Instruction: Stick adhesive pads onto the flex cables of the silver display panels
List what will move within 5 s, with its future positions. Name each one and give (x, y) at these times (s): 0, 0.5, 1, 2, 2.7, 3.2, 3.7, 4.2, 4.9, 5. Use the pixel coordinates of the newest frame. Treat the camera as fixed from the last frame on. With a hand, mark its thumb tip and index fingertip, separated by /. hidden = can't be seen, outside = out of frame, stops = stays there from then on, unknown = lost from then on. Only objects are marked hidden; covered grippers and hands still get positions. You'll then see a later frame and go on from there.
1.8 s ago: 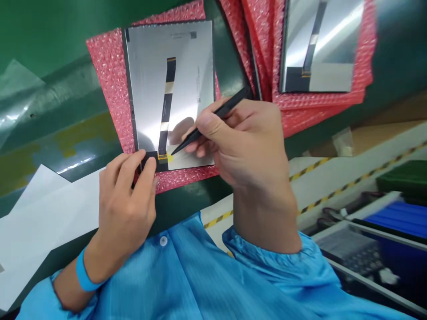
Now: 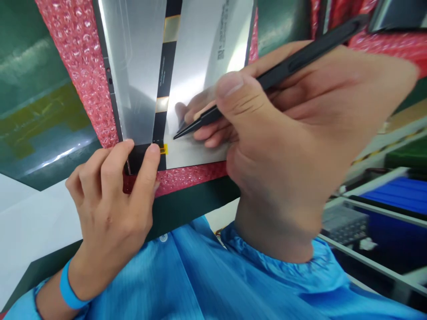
black tweezers: (267, 80) (256, 101) (111, 177) outside outside outside (211, 111) (200, 95) (203, 92) (202, 92)
gray adhesive pad: outside outside outside outside outside outside (159, 163) (154, 155) stops
left hand: (147, 182)/(157, 150) (159, 186)/(158, 156) outside (30, 265)/outside (31, 266)/outside (16, 273)/outside (106, 215)/(103, 206) (137, 182)/(138, 162) (139, 183)/(144, 161) (139, 183)/(144, 161)
right hand: (211, 78)/(208, 100) (239, 79)/(243, 109) unknown

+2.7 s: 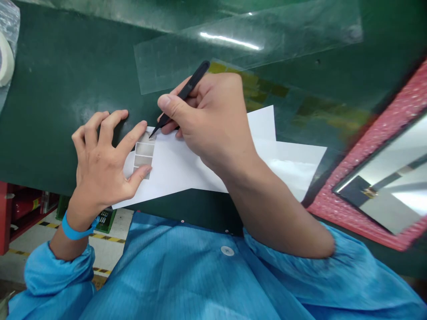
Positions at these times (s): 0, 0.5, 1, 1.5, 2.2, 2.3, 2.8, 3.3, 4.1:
black tweezers: (180, 98) outside outside outside outside outside outside outside outside
gray adhesive pad: (147, 138) (295, 134) outside outside (426, 172) outside (421, 173) (425, 173) (394, 169)
left hand: (145, 169)/(146, 126) (142, 162)/(143, 116) (375, 183)/outside (364, 179)/(424, 165) (360, 181)/outside (360, 182)/(426, 169) (368, 183)/outside (367, 187)/(426, 168) (343, 182)/(419, 168)

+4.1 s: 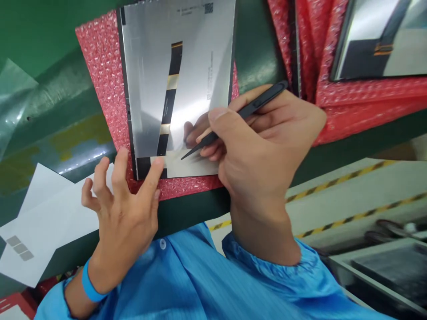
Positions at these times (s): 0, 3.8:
right hand: (207, 109)/(220, 122) (265, 56)/(229, 103)

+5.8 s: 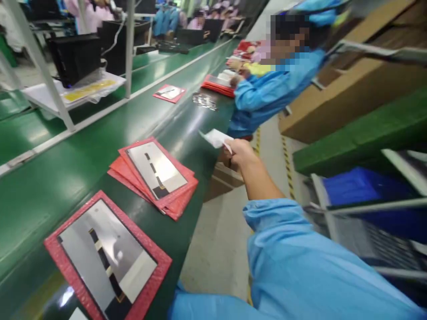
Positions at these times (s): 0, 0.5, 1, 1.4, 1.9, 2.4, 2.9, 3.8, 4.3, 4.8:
black tweezers: hidden hidden hidden outside (63, 298) (66, 291) (73, 279) (142, 266) (142, 262) (142, 261)
small yellow tape piece: hidden hidden hidden hidden hidden (71, 307) (72, 305) (145, 295) (144, 290) (146, 289)

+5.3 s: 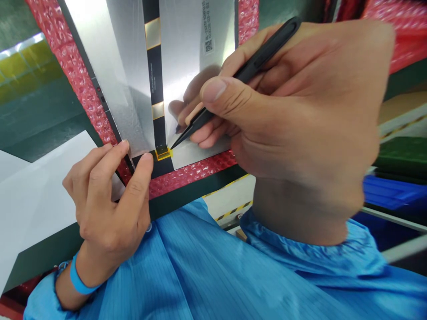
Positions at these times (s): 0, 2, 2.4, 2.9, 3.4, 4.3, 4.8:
black tweezers: (236, 84) hidden outside outside outside outside outside
small yellow tape piece: (165, 154) (166, 166) stops
left hand: (141, 179)/(154, 161) outside (20, 266)/outside (39, 254)/outside (38, 255)/outside (39, 256)/outside (32, 256)/outside

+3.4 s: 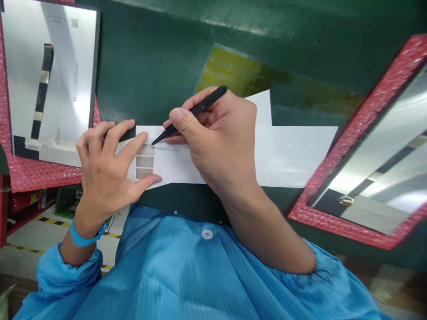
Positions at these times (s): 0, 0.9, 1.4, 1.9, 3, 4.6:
black tweezers: (189, 115) (185, 115) (247, 111) outside outside outside
gray adhesive pad: (145, 150) (146, 152) (177, 148) outside (383, 189) (370, 186)
right hand: (162, 106)/(181, 121) (155, 108)/(174, 122) (241, 89)/(230, 111) outside outside outside

